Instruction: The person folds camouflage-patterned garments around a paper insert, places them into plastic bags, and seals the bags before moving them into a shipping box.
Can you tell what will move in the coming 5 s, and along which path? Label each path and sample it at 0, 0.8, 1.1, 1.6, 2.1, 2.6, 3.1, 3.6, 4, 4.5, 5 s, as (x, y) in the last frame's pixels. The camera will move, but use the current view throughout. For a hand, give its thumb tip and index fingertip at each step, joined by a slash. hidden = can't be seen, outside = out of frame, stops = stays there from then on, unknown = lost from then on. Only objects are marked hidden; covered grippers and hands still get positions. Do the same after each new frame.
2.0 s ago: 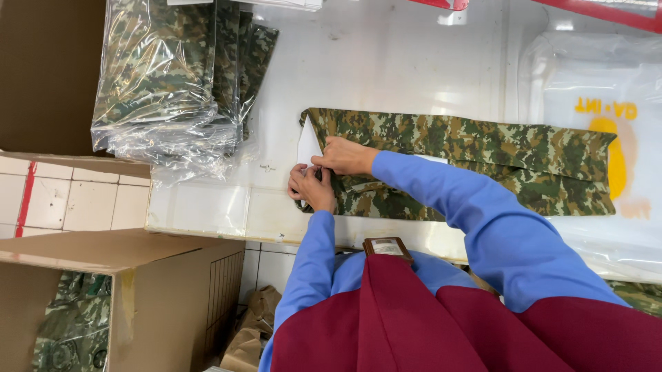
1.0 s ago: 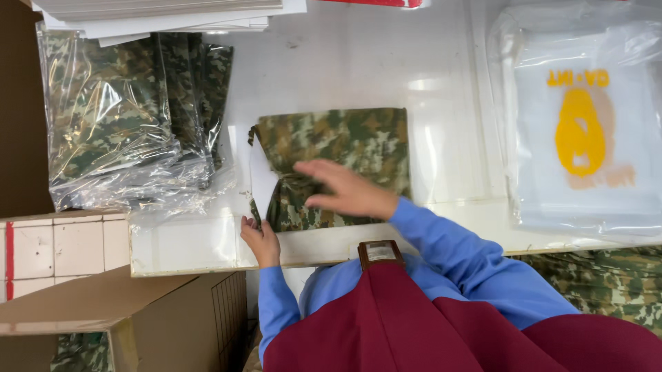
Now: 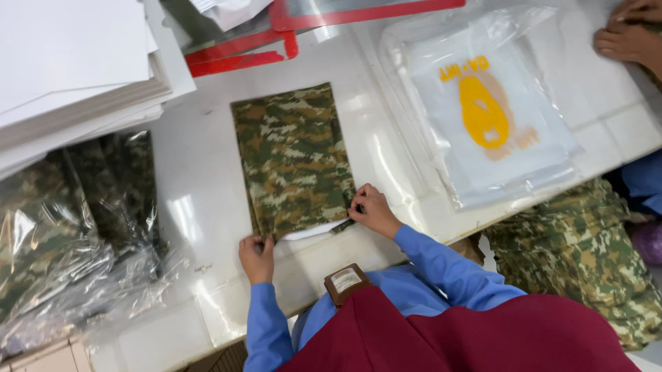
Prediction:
camouflage shirt: (294, 161) (304, 177) (312, 183) (296, 183) (296, 183) (296, 183) (296, 183) (296, 183) (296, 183) (296, 183) (303, 194)
white paper insert: (312, 230) (345, 245) (361, 243) (333, 250) (333, 250) (333, 250) (333, 250) (333, 250) (333, 250) hidden hidden
clear plastic bag with yellow logo: (484, 109) (478, 108) (494, 103) (409, 162) (394, 180) (403, 177) (300, 180) (272, 156) (250, 108) (246, 101) (240, 114)
left hand: (269, 235)/(261, 238) (317, 247)/(300, 227) (339, 249)/(324, 225) (374, 228)/(373, 219) (376, 242)/(356, 250) (357, 225)/(359, 209) (246, 263)/(239, 238) (255, 240)/(240, 225) (225, 161)/(206, 147) (222, 159)/(199, 138) (240, 188)/(221, 177)
right hand: (348, 211)/(355, 210) (480, 152)/(475, 159) (535, 128)/(524, 133) (384, 219)/(383, 213) (377, 242)/(377, 244) (375, 226)/(370, 224) (365, 214)/(362, 203) (342, 178)/(341, 170) (308, 102)/(306, 93) (296, 96)/(298, 88) (301, 108)/(301, 101)

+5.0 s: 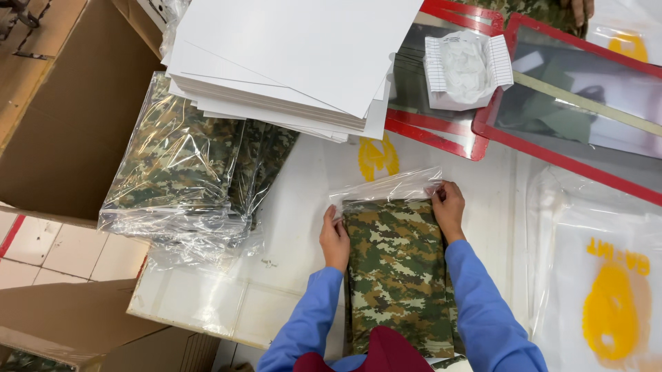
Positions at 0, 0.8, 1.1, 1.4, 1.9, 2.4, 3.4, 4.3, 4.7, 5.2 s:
camouflage shirt: (398, 274) (401, 275) (402, 274) (401, 273) (404, 281) (403, 280) (397, 278) (422, 268) (462, 354) (464, 304)
white paper insert: hidden hidden hidden hidden hidden hidden (434, 367) (408, 339) (395, 334) (381, 327)
clear plastic bag with yellow logo: (381, 165) (380, 163) (381, 165) (387, 161) (388, 167) (382, 165) (395, 174) (421, 262) (454, 341) (460, 301)
left hand: (339, 223)/(330, 204) (333, 202)/(323, 190) (337, 210)/(332, 202) (347, 205)/(339, 197) (351, 233)/(341, 219) (427, 203)/(435, 189) (346, 230)/(347, 209) (354, 315)/(351, 317) (329, 336)/(330, 349) (311, 282)/(314, 282)
right hand: (431, 189)/(436, 184) (426, 190)/(433, 194) (426, 190)/(434, 194) (439, 189)/(441, 187) (451, 205)/(451, 204) (442, 222)/(451, 211) (449, 233)/(452, 227) (478, 347)/(476, 351) outside outside

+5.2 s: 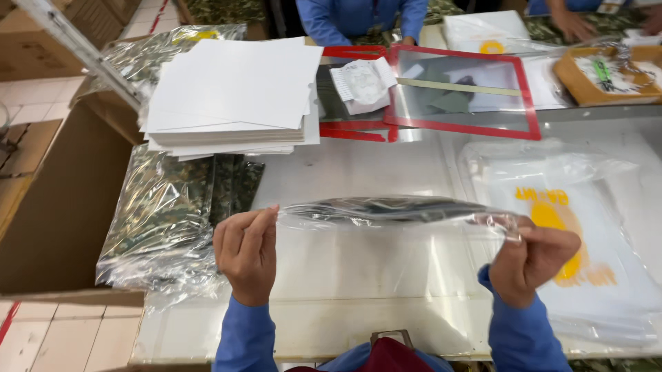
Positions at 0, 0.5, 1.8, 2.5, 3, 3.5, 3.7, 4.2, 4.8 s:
camouflage shirt: (388, 210) (354, 247) (196, 179) (221, 176) (239, 176) (241, 175) (240, 177) (215, 179) (215, 179)
white paper insert: (372, 310) (361, 310) (161, 241) (190, 235) (201, 237) (205, 236) (204, 235) hidden hidden
clear plastic bag with yellow logo: (388, 212) (356, 254) (196, 189) (221, 185) (239, 185) (242, 185) (240, 186) (213, 188) (213, 188)
left hand: (274, 212)/(276, 210) (302, 325)/(287, 316) outside (122, 243)/(119, 249) (144, 235)/(139, 235) (140, 245)/(127, 240) (145, 247)/(124, 248) (233, 320)/(198, 309) outside/(450, 355)
right hand: (511, 228)/(522, 233) (417, 271)/(430, 257) (185, 218)/(202, 204) (198, 209)/(234, 192) (216, 215)/(240, 196) (237, 218)/(261, 204) (251, 238)/(276, 222) (334, 333)/(340, 314) outside

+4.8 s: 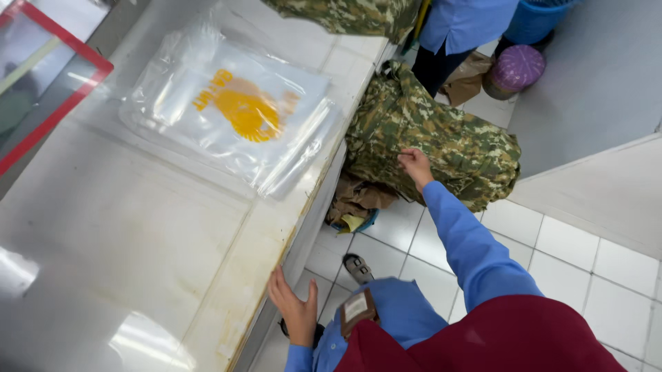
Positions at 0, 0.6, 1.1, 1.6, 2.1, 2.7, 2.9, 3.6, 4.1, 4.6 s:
camouflage shirt: outside outside outside outside (128, 255) (108, 339) (116, 338) outside outside outside
clear plastic bag with yellow logo: outside outside outside outside (136, 259) (119, 342) (126, 341) outside outside outside
camouflage shirt: (434, 139) (439, 149) (432, 120) (243, 166) (232, 178) stops
left hand: (311, 283)/(279, 267) (310, 273)/(280, 260) (294, 281)/(267, 269) (139, 369)/outside (104, 325)/(118, 320) outside outside outside outside outside
right hand: (400, 157)/(401, 155) (419, 127)/(424, 130) (474, 42)/(467, 28) (156, 200)/(154, 191) (175, 295)/(175, 288) (48, 348)/(64, 309) outside/(43, 326) outside/(19, 344) outside outside

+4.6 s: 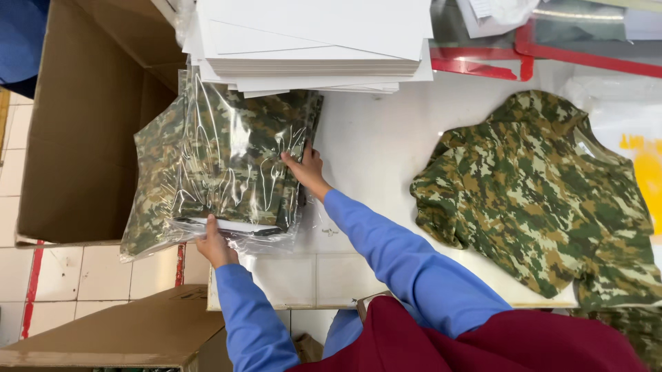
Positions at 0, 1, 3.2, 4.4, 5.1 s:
camouflage shirt: (243, 155) (286, 161) hidden hidden hidden
clear plastic bag with yellow logo: (243, 163) (283, 170) hidden hidden hidden
stack of bagged camouflage shirts: (197, 170) (209, 171) (193, 219) (193, 219) hidden
camouflage shirt: (533, 196) (554, 195) (460, 191) (460, 214) (369, 249)
white paper insert: hidden hidden hidden (334, 45) (315, 27)
left hand: (211, 221)/(207, 228) (205, 223)/(206, 228) (295, 239)/(315, 236) (347, 236)/(317, 213) (330, 315)/(300, 266)
right hand: (279, 150)/(311, 141) (439, 229)/(441, 207) outside (435, 128)/(436, 103) (409, 56)/(386, 37)

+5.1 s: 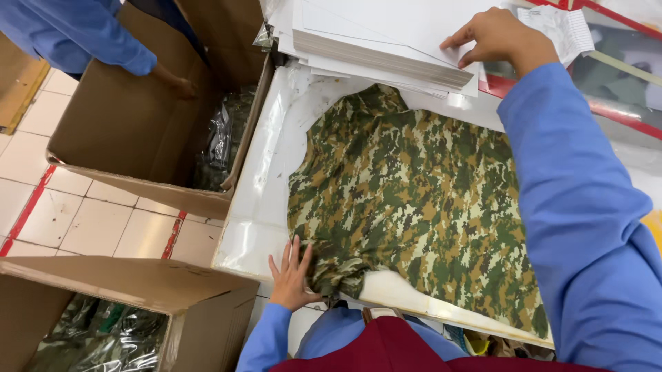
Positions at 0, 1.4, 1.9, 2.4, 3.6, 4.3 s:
camouflage shirt: (414, 202) (414, 202) (414, 202) (414, 202) (425, 205) (454, 200)
white paper insert: (393, 21) (388, 22) (378, 130) (396, 191) (360, 186) (360, 181)
left hand: (326, 301)/(311, 244) (310, 234)/(297, 194) (304, 235)/(281, 217) (295, 219)/(286, 202) (325, 293)/(319, 293) (327, 284)/(328, 293)
right hand: (461, 68)/(445, 49) (477, 115)/(478, 80) (447, 173)/(452, 161) (447, 242)/(451, 236) (410, 232)/(416, 228) (411, 227)/(404, 221)

